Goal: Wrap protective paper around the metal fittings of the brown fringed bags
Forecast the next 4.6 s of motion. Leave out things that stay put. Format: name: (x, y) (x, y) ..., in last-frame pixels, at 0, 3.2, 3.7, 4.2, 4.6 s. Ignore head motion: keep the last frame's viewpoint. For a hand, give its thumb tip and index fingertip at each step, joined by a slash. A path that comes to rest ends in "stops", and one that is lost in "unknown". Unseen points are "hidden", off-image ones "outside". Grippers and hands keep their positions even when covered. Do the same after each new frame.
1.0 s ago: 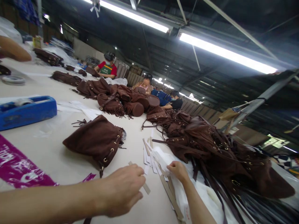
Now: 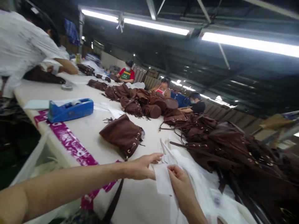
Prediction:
translucent white protective sleeve: (164, 179) hidden hidden outside outside
left hand: (161, 180)/(167, 162) outside unknown
right hand: (164, 169)/(166, 174) outside/(69, 206) unknown

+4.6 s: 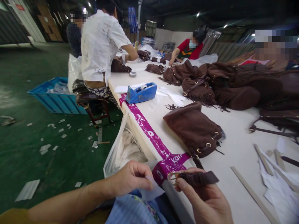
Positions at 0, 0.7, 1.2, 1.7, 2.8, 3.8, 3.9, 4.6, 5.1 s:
brown fringed drawstring bag with strap: (194, 129) (195, 129) (194, 129) (195, 129) (197, 129) (200, 129) (200, 129) (199, 128) (198, 124)
translucent white protective sleeve: (150, 190) (159, 193) (159, 193) (158, 197) (166, 211) (179, 221) (179, 220) outside outside
left hand: (157, 192)/(151, 190) (160, 203)/(153, 192) (162, 194)/(160, 192) (167, 193)/(167, 194) (182, 200)/(179, 197) (191, 203)/(185, 203) (192, 202)/(188, 204) (208, 198)/(215, 198) (237, 194)/(224, 184)
right hand: (175, 181)/(181, 175) (172, 188)/(176, 181) (170, 187)/(172, 183) (177, 185)/(174, 182) (184, 210)/(184, 222) (202, 222)/(194, 210) (199, 220)/(191, 212) (223, 217)/(218, 220) (228, 216)/(225, 222)

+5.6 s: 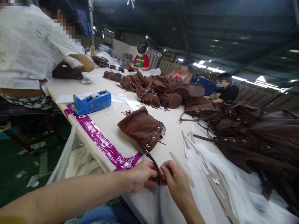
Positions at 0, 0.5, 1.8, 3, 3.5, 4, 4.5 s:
brown fringed drawstring bag with strap: (142, 128) (142, 127) (139, 128) (141, 125) (139, 117) stops
translucent white protective sleeve: (159, 200) (146, 208) (143, 182) (137, 190) (158, 165) (158, 167) (160, 169)
left hand: (160, 178)/(162, 175) (158, 176)/(160, 173) (149, 155)/(149, 161) (155, 148)/(157, 153) (158, 137)/(155, 139) (153, 136)/(149, 139) (150, 133)/(146, 139)
right hand: (162, 164)/(162, 171) (155, 196)/(158, 191) (150, 150)/(151, 156) (157, 144)/(159, 149) (155, 171)/(154, 164) (153, 172)/(153, 173) (162, 180)/(157, 180)

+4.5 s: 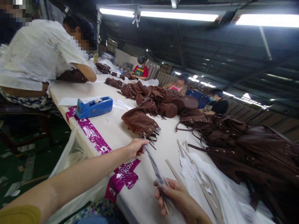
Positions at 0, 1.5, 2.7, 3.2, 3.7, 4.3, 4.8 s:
brown fringed drawstring bag with strap: (140, 123) (142, 126) (147, 131) (147, 132) (147, 133) stops
translucent white protective sleeve: (159, 176) (172, 135) (168, 153) (169, 162) (171, 171) (173, 183) (164, 185)
left hand: (150, 141)/(146, 146) (169, 139)/(168, 145) (169, 149)/(166, 155) unknown
right hand: (162, 186)/(156, 187) (169, 137)/(168, 130) (166, 161)/(162, 149) outside outside (178, 172)/(177, 182) (169, 177)/(167, 185)

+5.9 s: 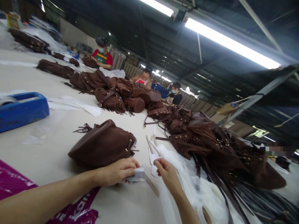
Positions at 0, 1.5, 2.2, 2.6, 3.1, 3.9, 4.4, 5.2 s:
translucent white protective sleeve: (137, 175) (133, 159) (134, 160) (135, 162) (133, 162) (134, 164) (134, 167) (135, 171)
tan cardboard strip: hidden hidden (167, 176) (176, 170) (159, 178) (142, 180) (137, 173) (133, 161)
left hand: (137, 173)/(134, 180) (135, 155)/(135, 161) (135, 156)/(135, 162) (135, 158)/(137, 163) (134, 158)/(135, 162) (135, 162)/(133, 167) unknown
right hand: (153, 161)/(152, 166) (163, 168)/(165, 168) (168, 179)/(167, 177) (185, 179)/(183, 179) (168, 193)/(169, 201) (144, 186)/(143, 194) (138, 176)/(137, 179) (140, 194)/(139, 177)

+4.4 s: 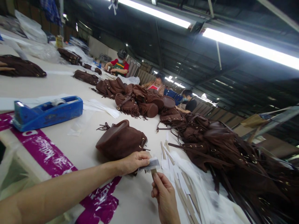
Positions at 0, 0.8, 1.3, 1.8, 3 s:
translucent white protective sleeve: (152, 166) (152, 170) (149, 181) (149, 181) (153, 179)
tan cardboard strip: (154, 172) (150, 160) (150, 169) (151, 171) (155, 172)
right hand: (155, 175)/(153, 178) (156, 191)/(156, 176) (153, 183)/(151, 185) (153, 182)/(151, 185) (156, 176)/(157, 168)

